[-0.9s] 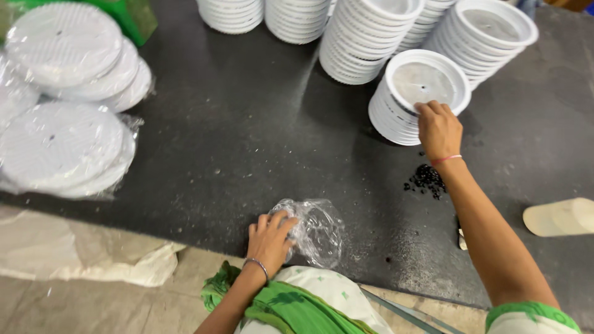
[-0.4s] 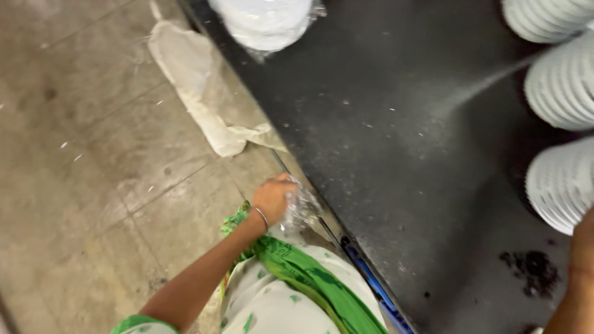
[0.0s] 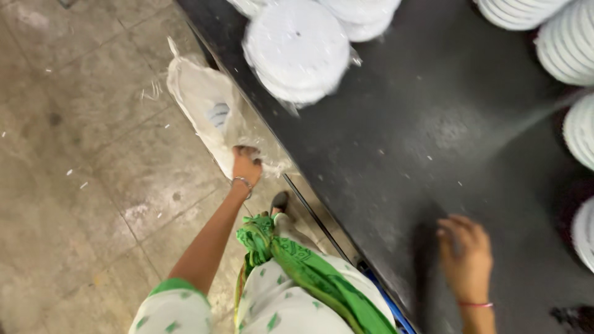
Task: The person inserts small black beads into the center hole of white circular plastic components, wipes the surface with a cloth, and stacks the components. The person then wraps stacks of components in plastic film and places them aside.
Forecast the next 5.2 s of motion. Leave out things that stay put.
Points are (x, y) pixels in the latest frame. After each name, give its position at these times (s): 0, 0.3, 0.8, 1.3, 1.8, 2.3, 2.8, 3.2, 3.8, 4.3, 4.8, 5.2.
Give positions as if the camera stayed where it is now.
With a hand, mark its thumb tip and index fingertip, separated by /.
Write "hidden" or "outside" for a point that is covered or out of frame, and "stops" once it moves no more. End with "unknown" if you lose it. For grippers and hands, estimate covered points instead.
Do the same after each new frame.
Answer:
pair of white discs in clear plastic bag: (297, 43) (297, 43) (297, 43) (297, 43) (297, 43) (297, 43) (298, 50) (383, 124) (475, 211) (494, 230) (482, 228) (474, 235)
left hand: (259, 155)/(259, 143) (270, 140)/(261, 118) (269, 147)/(265, 133) (300, 127)/(295, 118) (287, 130)/(279, 125) (256, 166)/(246, 168) (272, 46)/(259, 29) (360, 105)/(364, 86) (471, 205)/(485, 192) (485, 222)/(489, 217) (471, 199)/(486, 187) (471, 212)/(473, 206)
right hand: (443, 232)/(444, 222) (372, 213)/(373, 203) (372, 211)/(387, 200) (359, 214)/(374, 205) (364, 215)/(379, 207) (375, 189)/(384, 182) (338, 77)/(338, 75) (418, 142)/(406, 136) (467, 220)/(501, 200) (492, 237)/(501, 234) (491, 232)/(509, 220) (481, 232)/(488, 226)

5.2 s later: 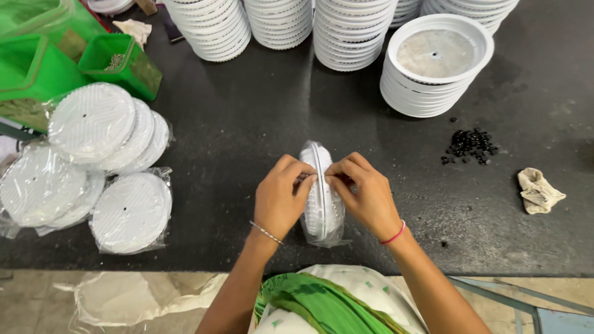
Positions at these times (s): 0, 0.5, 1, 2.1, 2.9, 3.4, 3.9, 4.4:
pair of white discs in clear plastic bag: (320, 193) (319, 192) (294, 193) (314, 195) (323, 194) (313, 194) (321, 199) (329, 204)
left hand: (312, 178)/(310, 173) (273, 173)/(270, 172) (308, 180)/(305, 179) (325, 191)/(320, 184) (284, 164)/(278, 164) (275, 167)/(272, 166) (273, 168)/(271, 171) (284, 182)/(282, 185)
right hand: (332, 181)/(331, 173) (371, 182)/(372, 183) (332, 196)/(345, 183) (356, 192)/(366, 158) (369, 201)/(368, 188) (364, 199)/(361, 189) (384, 205)/(377, 192) (368, 192)/(364, 188)

